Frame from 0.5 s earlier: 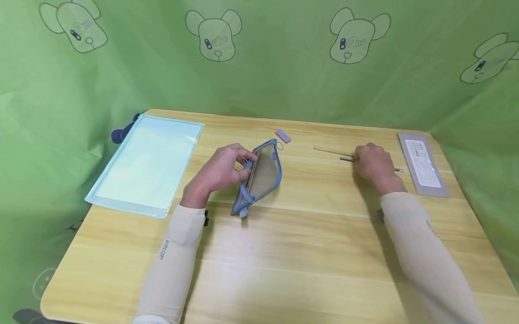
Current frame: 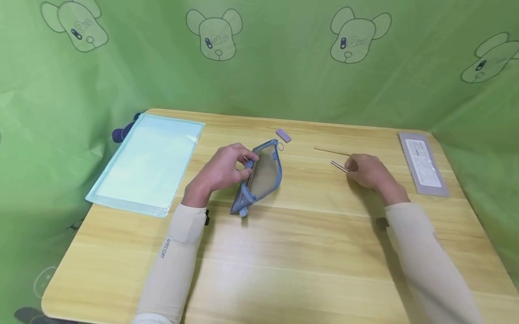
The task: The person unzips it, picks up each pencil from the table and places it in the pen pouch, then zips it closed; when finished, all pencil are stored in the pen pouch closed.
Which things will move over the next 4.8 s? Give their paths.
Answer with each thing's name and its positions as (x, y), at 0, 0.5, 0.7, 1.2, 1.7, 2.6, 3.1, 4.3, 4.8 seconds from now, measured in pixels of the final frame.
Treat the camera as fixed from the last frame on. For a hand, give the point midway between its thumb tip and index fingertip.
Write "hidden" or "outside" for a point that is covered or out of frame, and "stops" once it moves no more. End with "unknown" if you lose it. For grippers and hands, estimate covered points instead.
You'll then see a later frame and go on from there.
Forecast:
black pencil: (359, 177) (348, 193) (348, 195) (345, 203) (328, 199) (272, 179) (267, 172) (263, 162) (259, 164)
right hand: (358, 171) (348, 183) (348, 186) (345, 190) (331, 185) (282, 161) (277, 158) (278, 166) (309, 155)

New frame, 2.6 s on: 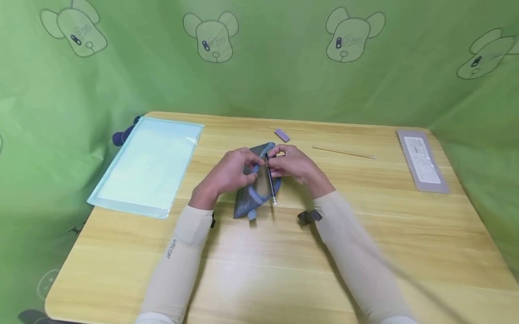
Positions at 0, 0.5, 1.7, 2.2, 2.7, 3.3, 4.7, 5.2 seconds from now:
black pencil: (270, 178) (266, 172) (260, 162) (256, 164) stops
yellow pencil: (345, 152) (345, 152) (345, 152) (345, 152) (345, 152) (344, 152) (319, 172) (316, 171)
left hand: (272, 170) (268, 164) (268, 162) stops
right hand: (280, 161) (276, 158) (276, 165) (307, 154) (352, 147) (359, 156) (331, 171) (327, 170)

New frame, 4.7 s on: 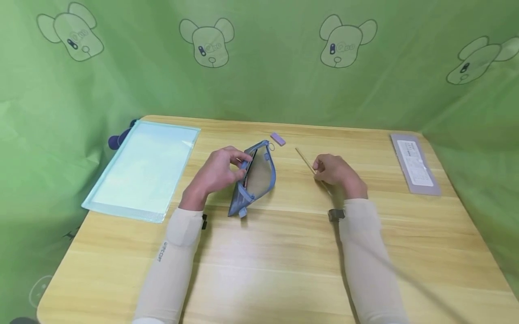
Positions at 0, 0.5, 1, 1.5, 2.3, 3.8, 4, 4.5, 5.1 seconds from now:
blue mesh pen pouch: (254, 178) (254, 177) (254, 177) (255, 178) (262, 184) (246, 184) (247, 186) (234, 190) (231, 188)
yellow pencil: (315, 175) (312, 173) (302, 162) (291, 178) (262, 172) hidden hidden hidden hidden
left hand: (260, 166) (260, 166) (259, 166) (261, 166) (273, 169) (254, 169) (262, 166) (275, 172) (260, 170)
right hand: (327, 174) (322, 173) (317, 163) (307, 178) (277, 175) (289, 171) (287, 173) (277, 179) (273, 175)

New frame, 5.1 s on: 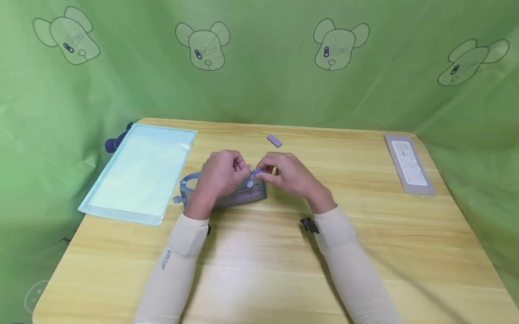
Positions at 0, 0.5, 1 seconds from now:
blue mesh pen pouch: (228, 189) (252, 178) (263, 190)
red pencil: hidden (254, 182) (265, 193)
left hand: (256, 171) (226, 165) (230, 167)
right hand: (269, 176) (301, 168) (313, 176)

